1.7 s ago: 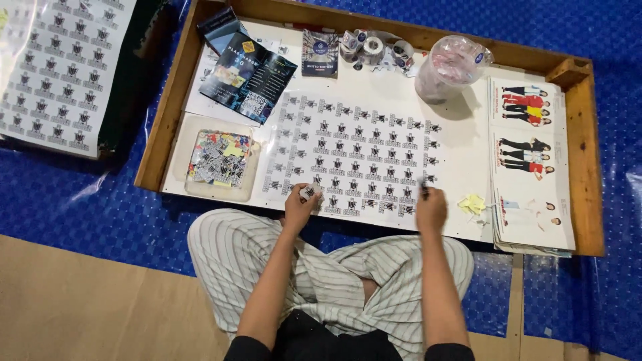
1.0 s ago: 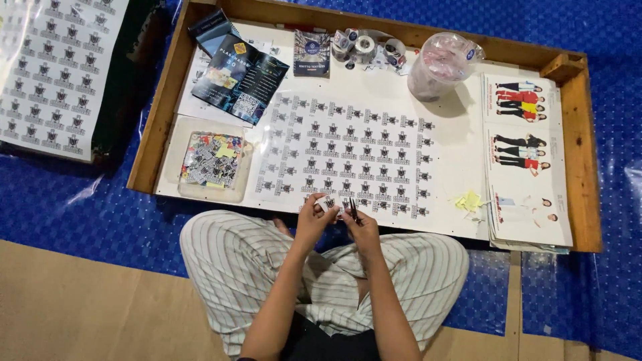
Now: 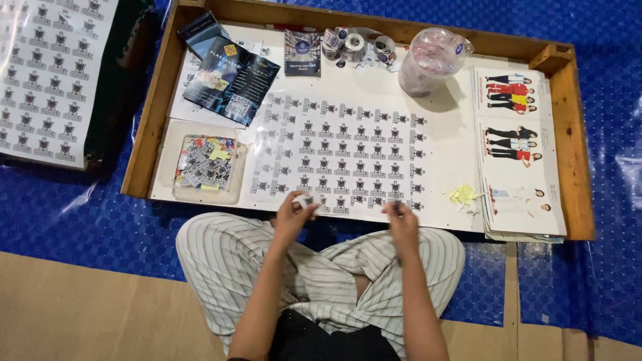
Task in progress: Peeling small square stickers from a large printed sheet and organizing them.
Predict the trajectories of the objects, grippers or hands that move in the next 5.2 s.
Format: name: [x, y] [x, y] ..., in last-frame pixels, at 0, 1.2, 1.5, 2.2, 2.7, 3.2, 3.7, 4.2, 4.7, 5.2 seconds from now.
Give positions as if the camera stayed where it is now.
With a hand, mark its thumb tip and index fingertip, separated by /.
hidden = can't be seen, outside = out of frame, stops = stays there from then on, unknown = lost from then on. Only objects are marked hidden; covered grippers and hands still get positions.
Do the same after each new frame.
small square printed sticker: [306, 201] [284, 197] [309, 200] [339, 217] [341, 222] [339, 219] [346, 215] [337, 210] [332, 206] [316, 206]
small black thread snips: [397, 210] [461, 195] [432, 202] [362, 210] [366, 215] [362, 214] [368, 211] [354, 204] [348, 211] [443, 200]
left hand: [315, 206]/[306, 194] [294, 198]/[285, 190] [315, 206]/[299, 193] [340, 222]/[332, 216] [334, 211]/[334, 210] [331, 211]/[332, 211] [306, 202]/[305, 201] [334, 211]/[333, 208] [331, 214]/[332, 211] [317, 213]/[319, 205]
right hand: [387, 208]/[383, 214] [455, 195]/[450, 189] [425, 198]/[414, 197] [350, 211]/[348, 221] [345, 216]/[347, 216] [343, 219]/[349, 217] [352, 216]/[356, 216] [337, 207]/[343, 204] [334, 211]/[337, 213] [437, 192]/[437, 195]

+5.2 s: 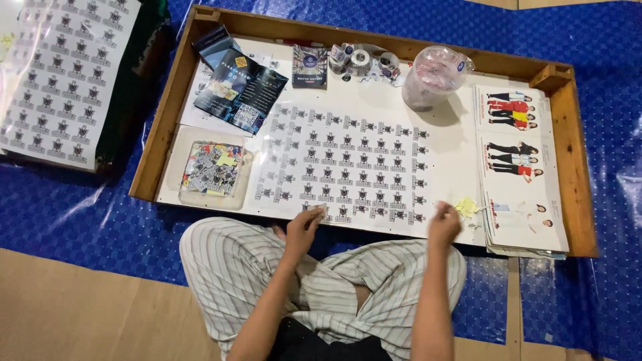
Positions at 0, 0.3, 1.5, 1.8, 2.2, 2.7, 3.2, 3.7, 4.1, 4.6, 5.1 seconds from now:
small square printed sticker: [319, 213] [313, 214] [326, 223] [322, 217] [319, 217] [319, 214] [326, 213] [333, 216] [335, 217] [336, 217] [343, 213]
small black thread snips: [444, 211] [468, 210] [357, 217] [432, 209] [484, 214] [484, 220] [377, 222] [349, 241] stops
left hand: [319, 219]/[322, 211] [314, 218]/[316, 208] [331, 225]/[329, 213] [325, 220]/[321, 208] [322, 220]/[318, 208] [315, 217]/[316, 205] [334, 220]/[327, 203] [343, 223]/[335, 208] [343, 225]/[337, 209] [344, 228]/[341, 208] [342, 219]/[332, 209]
right hand: [438, 203]/[438, 206] [464, 211]/[462, 213] [351, 215]/[342, 219] [411, 205]/[413, 210] [475, 216]/[476, 217] [478, 218]/[475, 214] [373, 224]/[361, 227] [357, 233]/[342, 249] [355, 233]/[344, 252] stops

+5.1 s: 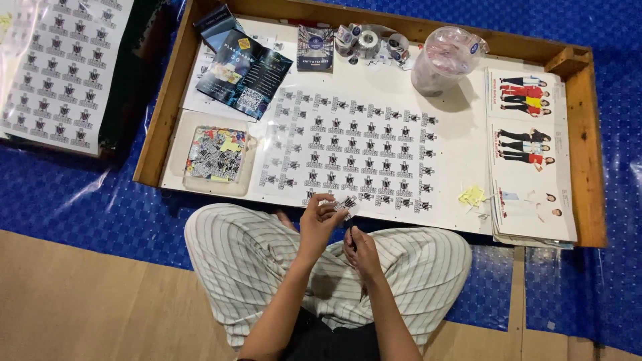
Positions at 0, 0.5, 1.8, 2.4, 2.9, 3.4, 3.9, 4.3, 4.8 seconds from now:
left hand: [345, 211]/[335, 201] [350, 218]/[346, 202] [346, 219]/[344, 204] [344, 216]/[344, 204] [347, 214]/[346, 203] [346, 216]/[346, 203] [351, 217]/[349, 201] [349, 214]/[347, 205] [350, 215]/[347, 206]

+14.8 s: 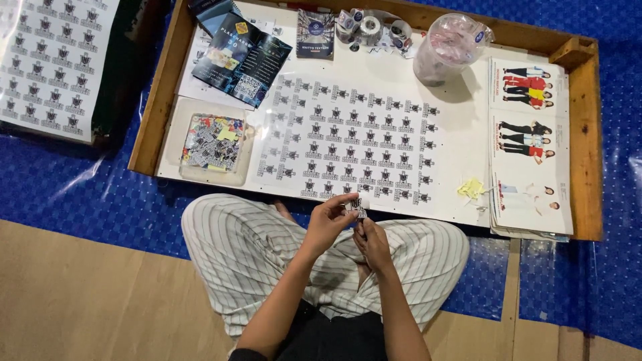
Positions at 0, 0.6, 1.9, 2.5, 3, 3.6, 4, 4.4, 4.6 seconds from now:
small square printed sticker: [358, 207] [358, 208] [361, 211] [364, 212] [366, 212] [378, 192] [384, 197] [369, 201] [362, 203]
small black thread snips: [362, 226] [362, 227] [363, 231] [365, 232] [364, 232] [374, 216] [402, 205] [381, 190] [381, 194]
left hand: [358, 214]/[357, 196] [357, 216]/[358, 196] [355, 207]/[353, 203] [360, 213]/[354, 211] [358, 211]/[352, 207] [346, 209]/[344, 202] [341, 201]/[341, 196] [345, 207]/[344, 199] [345, 204]/[344, 198]
right hand: [368, 219]/[362, 236] [368, 218]/[363, 236] [370, 218]/[362, 235] [368, 219]/[366, 235] [368, 220]/[366, 237] [380, 213]/[369, 229] [391, 201]/[391, 212] [378, 193]/[382, 192] [371, 197]/[371, 198]

